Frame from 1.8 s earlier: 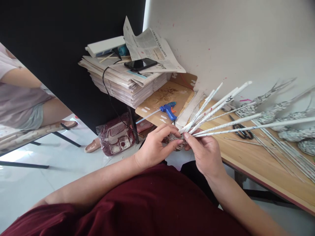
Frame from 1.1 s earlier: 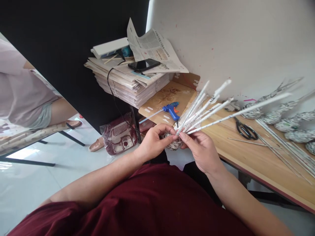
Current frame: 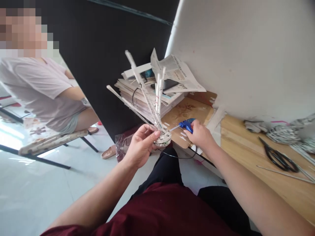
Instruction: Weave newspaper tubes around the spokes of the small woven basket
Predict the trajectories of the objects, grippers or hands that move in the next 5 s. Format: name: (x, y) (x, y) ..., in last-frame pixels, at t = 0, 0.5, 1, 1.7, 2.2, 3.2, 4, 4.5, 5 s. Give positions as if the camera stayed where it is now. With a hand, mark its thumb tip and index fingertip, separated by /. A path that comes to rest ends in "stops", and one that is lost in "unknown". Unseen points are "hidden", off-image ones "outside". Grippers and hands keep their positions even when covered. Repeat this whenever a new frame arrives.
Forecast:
small woven newspaper basket with spokes: (160, 131) (163, 132) (179, 141) (180, 142) (180, 141) (179, 141) (178, 141) (172, 138) (163, 125)
blue hot glue gun: (187, 125) (210, 117) (216, 169) (209, 168) (207, 168) (208, 167) (224, 154) (200, 123) (189, 121)
left hand: (160, 132)/(154, 132) (163, 134)/(159, 129) (184, 145)/(177, 136) (186, 148)/(181, 138) (186, 148)/(180, 138) (185, 148)/(179, 138) (181, 146)/(175, 137) (174, 143)/(168, 135) (163, 132)/(155, 122)
right hand: (185, 131)/(190, 126) (209, 123)/(207, 124) (209, 177)/(208, 171) (206, 174)/(208, 169) (205, 175)/(207, 169) (204, 173)/(206, 169) (213, 161)/(211, 166) (200, 120)/(196, 125) (189, 127)/(192, 119)

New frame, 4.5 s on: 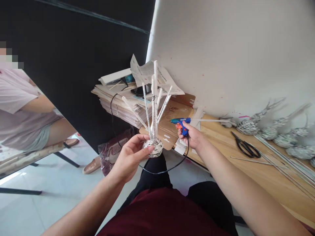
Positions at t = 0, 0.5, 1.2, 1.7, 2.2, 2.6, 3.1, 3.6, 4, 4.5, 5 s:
small woven newspaper basket with spokes: (154, 141) (139, 130) (177, 149) (191, 160) (199, 166) (200, 168) (201, 169) (199, 169) (200, 173) (202, 172) (197, 173)
blue hot glue gun: (182, 124) (173, 122) (168, 124) stops
long thin rolled newspaper tube: (285, 174) hidden hidden outside outside outside outside outside hidden hidden hidden
left hand: (155, 146)/(150, 139) (139, 137)/(132, 128) (177, 155)/(170, 146) (194, 166)/(185, 156) (205, 171)/(193, 161) (206, 174)/(194, 163) (207, 173)/(195, 163) (205, 168)/(193, 164) (209, 173)/(195, 168) (206, 177)/(199, 169) (204, 182)/(197, 171)
right hand: (182, 121)/(179, 126) (173, 128)/(176, 120) (247, 158)/(237, 154) (264, 167)/(259, 166) (304, 181)/(300, 178) (281, 180)/(281, 180) (280, 187)/(280, 185) (274, 195)/(272, 190) (209, 196)/(214, 196) (213, 181)/(206, 176) (204, 175)/(206, 174)

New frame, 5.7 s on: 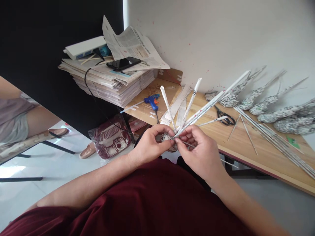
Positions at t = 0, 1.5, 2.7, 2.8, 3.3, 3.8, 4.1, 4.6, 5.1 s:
small woven newspaper basket with spokes: (173, 138) (172, 139) (170, 147) stops
long thin rolled newspaper tube: (209, 154) (212, 158) (211, 182) (214, 181) (234, 184) (211, 162) (202, 150) (201, 137) (203, 135)
left hand: (174, 142)/(174, 138) (172, 143)/(170, 136) (175, 149)/(171, 146) (174, 148)/(171, 145) (174, 143)/(172, 141) (175, 142)/(172, 140) (174, 143)/(169, 140) (174, 144)/(167, 140) (174, 148)/(169, 141)
right hand: (178, 140)/(180, 138) (182, 143)/(177, 136) (174, 145)/(174, 145) (175, 145)/(177, 146) (179, 152)/(178, 145) (177, 149)/(177, 149) (180, 148)/(176, 142) (179, 144)/(178, 143) (180, 147)/(176, 144)

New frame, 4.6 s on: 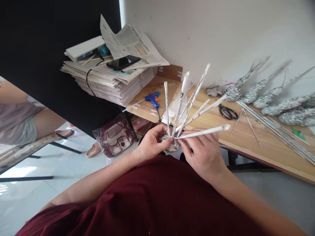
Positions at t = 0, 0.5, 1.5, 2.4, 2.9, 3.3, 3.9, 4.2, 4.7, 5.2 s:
small woven newspaper basket with spokes: (173, 140) (173, 140) (172, 141) (174, 156) (174, 158) (175, 160) stops
left hand: (176, 139)/(169, 137) (176, 144)/(171, 137) (176, 145)/(171, 138) (175, 159)/(173, 152) (175, 161)/(174, 157) (178, 165)/(174, 157) (181, 168)/(177, 159) (181, 165)/(178, 156) stops
right hand: (181, 140)/(180, 139) (182, 142)/(178, 139) (182, 139)/(181, 138) (182, 156)/(180, 159) (183, 158)/(179, 158) (182, 160)/(181, 160) (185, 161)/(180, 160) (183, 158)/(182, 158) (184, 156)/(184, 157) (181, 152)/(182, 151)

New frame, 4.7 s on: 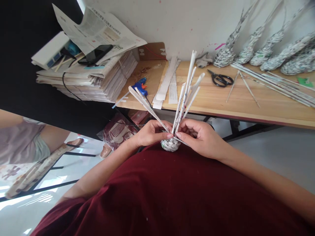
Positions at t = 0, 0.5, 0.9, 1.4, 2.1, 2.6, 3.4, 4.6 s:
left hand: (176, 140)/(173, 135) (176, 141)/(173, 137) (174, 142)/(174, 136) (173, 138)/(175, 138) (176, 145)/(177, 141) (175, 140)/(176, 140) (177, 144)/(179, 136) (169, 136)/(171, 132)

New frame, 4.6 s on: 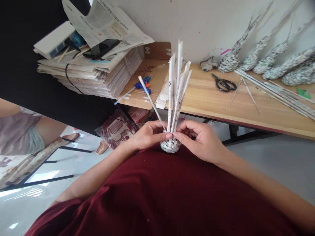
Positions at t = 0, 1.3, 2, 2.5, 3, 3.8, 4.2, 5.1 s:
small woven newspaper basket with spokes: (170, 138) (173, 140) (175, 139) stops
left hand: (173, 137)/(174, 133) (174, 141)/(173, 139) (174, 139)/(176, 135) (169, 130)/(168, 129) (173, 134)/(169, 135) (172, 139)/(172, 137) (176, 138)/(179, 139) (175, 141)/(177, 140)
right hand: (174, 134)/(177, 137) (178, 137)/(176, 134) (179, 137)/(178, 136) (181, 140)/(180, 139) (182, 141)/(182, 140) (177, 140)/(179, 139) (180, 140)/(184, 141) (182, 133)/(181, 137)

